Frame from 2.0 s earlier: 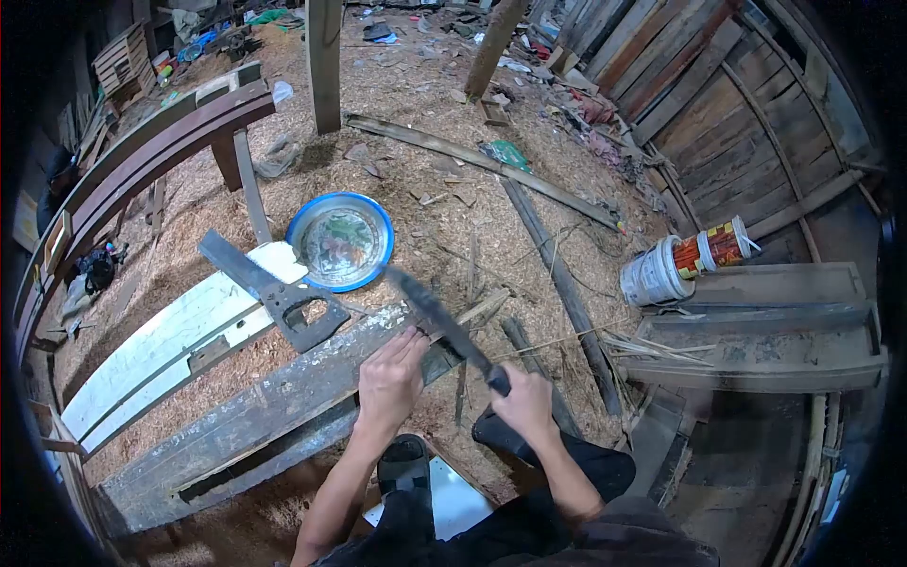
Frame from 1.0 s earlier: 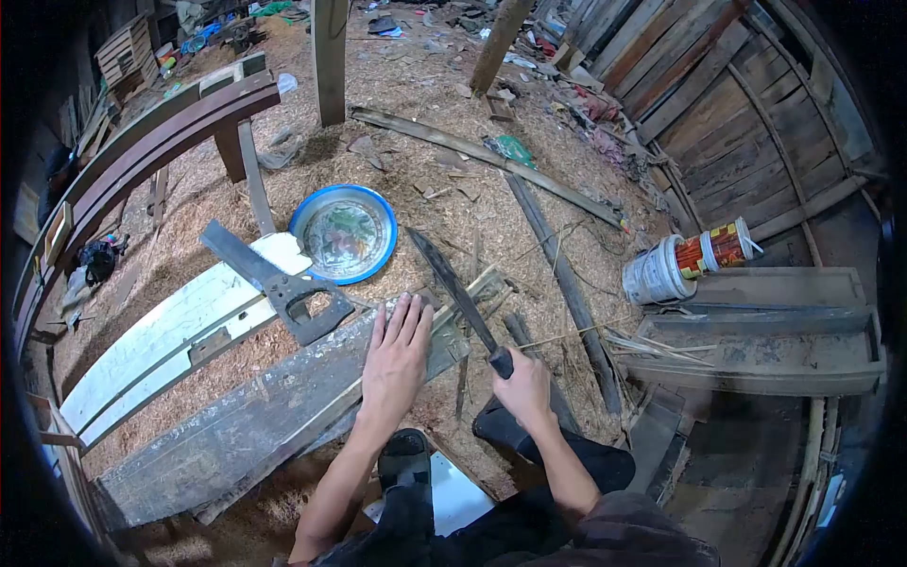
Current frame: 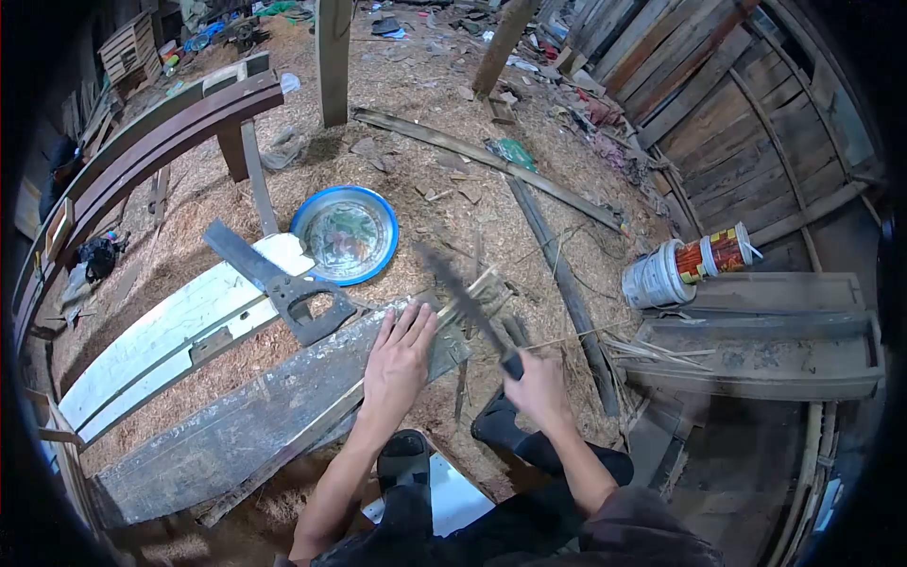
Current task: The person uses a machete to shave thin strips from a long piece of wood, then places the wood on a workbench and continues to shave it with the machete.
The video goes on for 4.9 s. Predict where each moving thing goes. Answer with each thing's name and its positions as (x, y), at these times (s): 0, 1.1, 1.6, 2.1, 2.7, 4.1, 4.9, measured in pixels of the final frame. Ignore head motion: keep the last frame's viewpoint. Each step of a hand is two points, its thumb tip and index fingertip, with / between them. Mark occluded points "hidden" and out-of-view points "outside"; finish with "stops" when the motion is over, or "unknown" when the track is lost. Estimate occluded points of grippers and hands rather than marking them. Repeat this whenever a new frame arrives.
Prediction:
machete with black handle: (468, 302) (500, 310) (528, 324) (545, 336) (512, 336) (460, 347) (543, 340)
long thin wooden strip: (357, 387) (354, 376) (379, 359) (416, 277) (417, 274) (433, 289) (547, 339)
left hand: (420, 345)/(431, 315) (429, 338)/(435, 315) (449, 372)/(477, 348) (463, 372)/(484, 363) (438, 384)/(457, 372) (417, 414)/(403, 350) (535, 347)/(529, 333)
right hand: (504, 370)/(511, 356) (505, 384)/(518, 386) (528, 407)/(539, 406) (539, 414)/(549, 416) (513, 411)/(524, 415) (477, 422)/(489, 413) (532, 421)/(539, 420)

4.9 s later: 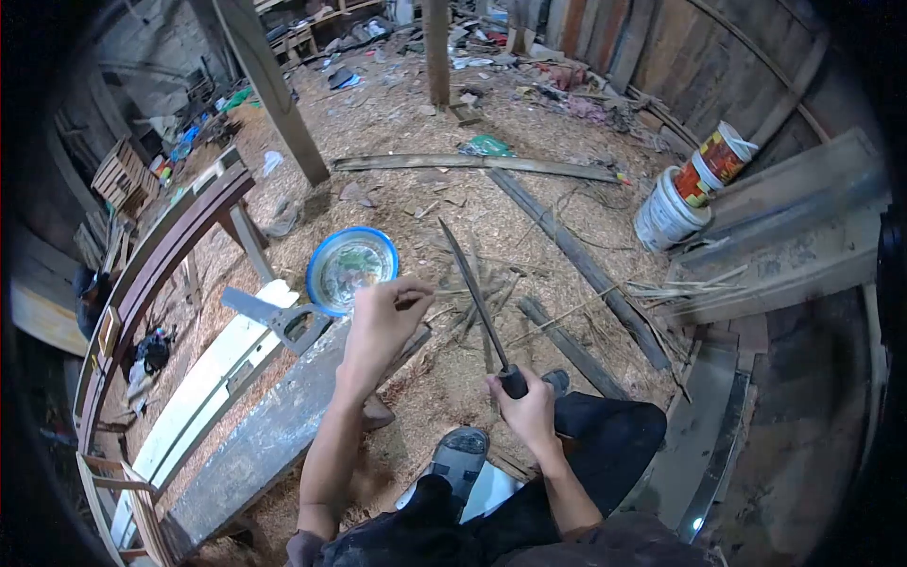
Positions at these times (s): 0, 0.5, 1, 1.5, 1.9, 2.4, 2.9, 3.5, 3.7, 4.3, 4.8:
machete with black handle: (479, 301) (514, 295) (541, 298) (548, 283) (546, 297) (530, 331) (531, 357) (534, 373) (538, 343) (517, 360) (438, 303)
long thin wooden strip: (442, 293) (496, 311) (526, 316) (518, 319) (522, 323) (527, 317) (532, 315) (540, 313) (542, 309) (504, 292) (388, 309)
left hand: (430, 302)/(424, 292) (480, 292)/(481, 279) (514, 297)/(523, 279) (501, 300)/(513, 282) (502, 303)/(516, 284) (516, 291)/(522, 280) (523, 290)/(528, 278) (537, 272)/(541, 260) (539, 266)/(542, 256) (481, 246)/(476, 233) (279, 326)/(279, 315)
right hand: (487, 380)/(503, 379) (516, 355)/(511, 370) (540, 362)/(523, 378) (531, 364)/(513, 381) (538, 371)/(516, 387) (529, 377)/(518, 391) (529, 380)/(521, 391) (536, 379)/(524, 396) (539, 371)/(529, 387) (522, 377)/(519, 387) (435, 354)/(448, 358)

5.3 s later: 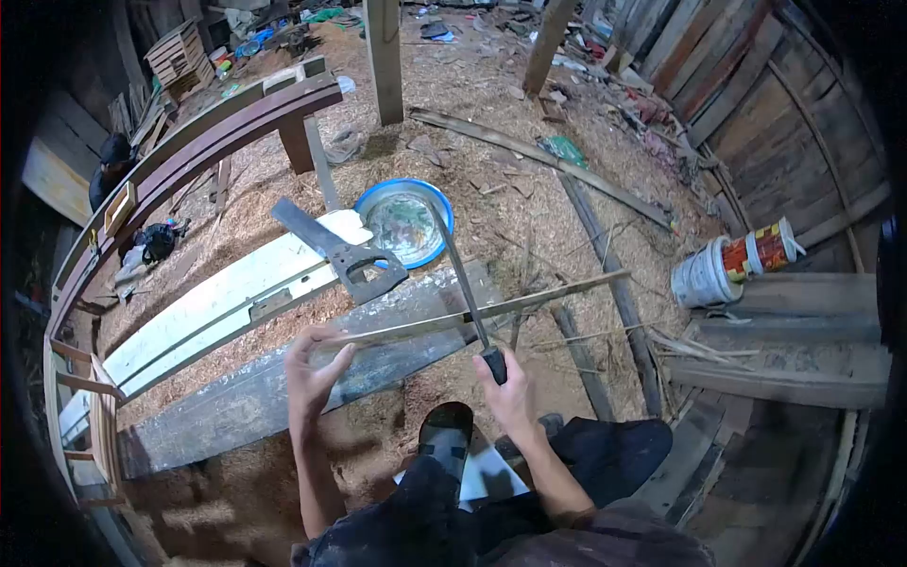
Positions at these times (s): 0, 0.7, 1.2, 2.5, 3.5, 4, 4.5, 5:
machete with black handle: (465, 285) (474, 298) (506, 292) (540, 290) (534, 297) (607, 257) (601, 266) (481, 321)
long thin wooden strip: (471, 315) (500, 307) (466, 322) (508, 299) (521, 293) (519, 297) (519, 296) (488, 305)
left hand: (353, 348)/(342, 342) (462, 327)/(459, 312) (444, 334)/(443, 324) (463, 331)/(463, 325) (470, 328)/(475, 318) (468, 328)/(474, 320) (456, 338)/(462, 329) (445, 340)/(440, 338)
right hand: (476, 359)/(488, 357) (485, 362)/(497, 366) (514, 355)/(528, 354) (556, 343)/(574, 333) (558, 343)/(570, 340) (603, 306)/(606, 311) (600, 313)/(602, 316) (508, 374)/(524, 358)

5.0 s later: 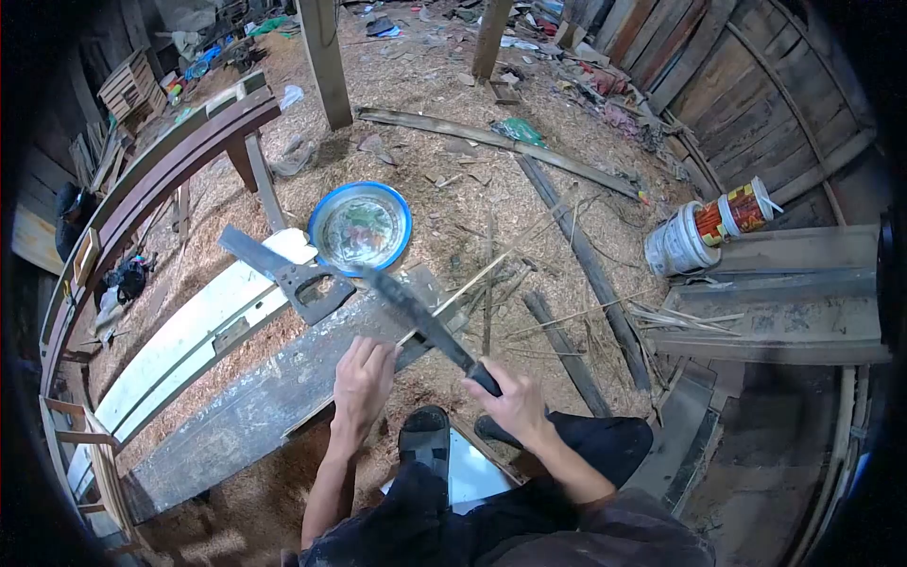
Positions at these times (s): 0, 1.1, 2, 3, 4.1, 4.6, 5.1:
machete with black handle: (432, 329) (465, 303) (563, 253) (464, 302) (503, 277) (455, 307) (504, 262)
long thin wooden strip: (437, 312) (437, 310) (454, 298) (391, 330) (417, 327) stops
left hand: (397, 353)/(390, 352) (402, 352)/(398, 346) (399, 352)/(399, 347) (338, 375)/(334, 363) (419, 340)/(423, 325) stops
right hand: (467, 381)/(482, 362) (500, 343)/(515, 331) (558, 292)/(562, 301) (483, 370)/(506, 351) (513, 337)/(528, 330) (496, 354)/(513, 338) (516, 319)/(534, 311)

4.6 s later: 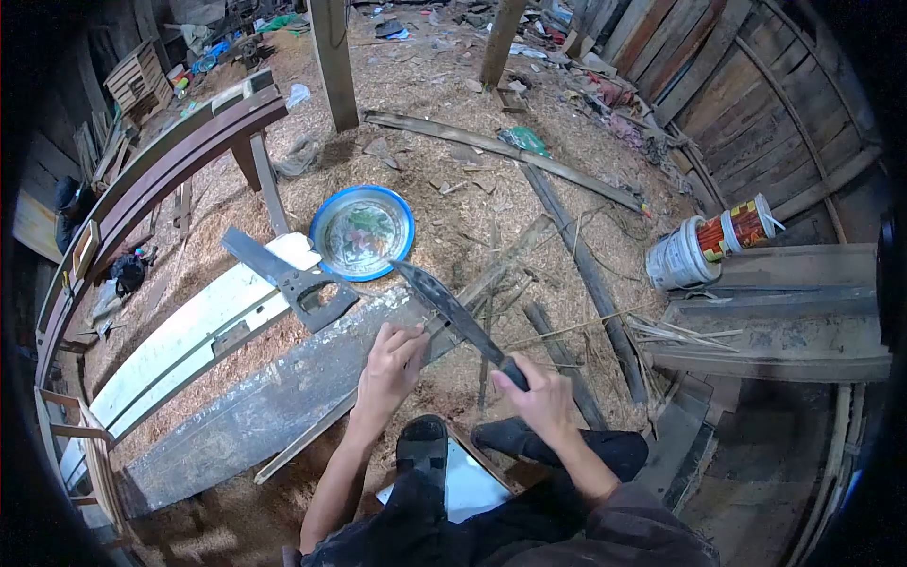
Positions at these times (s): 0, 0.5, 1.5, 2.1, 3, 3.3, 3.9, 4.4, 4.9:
machete with black handle: (459, 320) (509, 277) (490, 255) (521, 240) (524, 261) (565, 249) (507, 282) (490, 302) (467, 305)
left hand: (421, 351)/(426, 336) (422, 352)/(427, 337) (423, 354)/(429, 340) (424, 352)/(430, 338) (433, 347)/(436, 336) (428, 345)/(434, 334) (433, 344)/(437, 335) (436, 334)/(438, 316) (436, 328)/(437, 317)
right hand: (499, 369)/(515, 353) (520, 335)/(537, 326) (504, 312)/(522, 322) (522, 297)/(538, 307) (535, 312)/(551, 320) (564, 289)/(568, 305) (527, 337)/(541, 345) (509, 365)/(521, 374) (481, 367)/(498, 374)

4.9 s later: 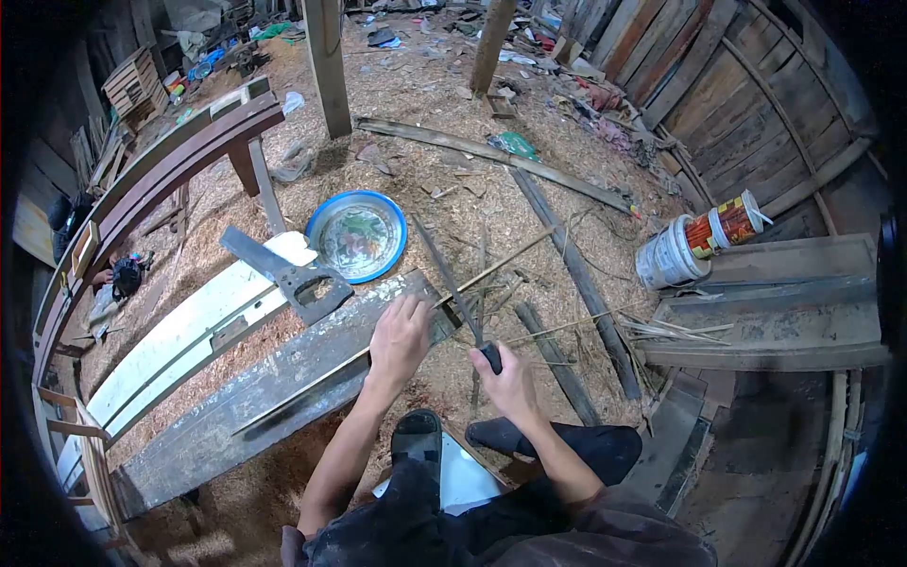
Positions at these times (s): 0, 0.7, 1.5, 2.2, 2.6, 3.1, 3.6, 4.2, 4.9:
machete with black handle: (456, 295) (447, 279) (447, 298) (476, 313) (447, 301) stops
long thin wooden strip: (402, 327) (397, 326) (391, 324) (389, 331) (379, 336) (388, 342) stops
left hand: (427, 318)/(429, 307) (427, 315)/(426, 306) (427, 313)/(425, 302) (416, 317)/(413, 303) (412, 329)/(413, 314) (422, 330)/(424, 316) stops
right hand: (471, 353)/(488, 362) (468, 348)/(483, 355) (471, 342)/(492, 345) (484, 344)/(490, 354) (465, 359)/(475, 366) (459, 357)/(468, 366) (463, 350)/(471, 366) stops

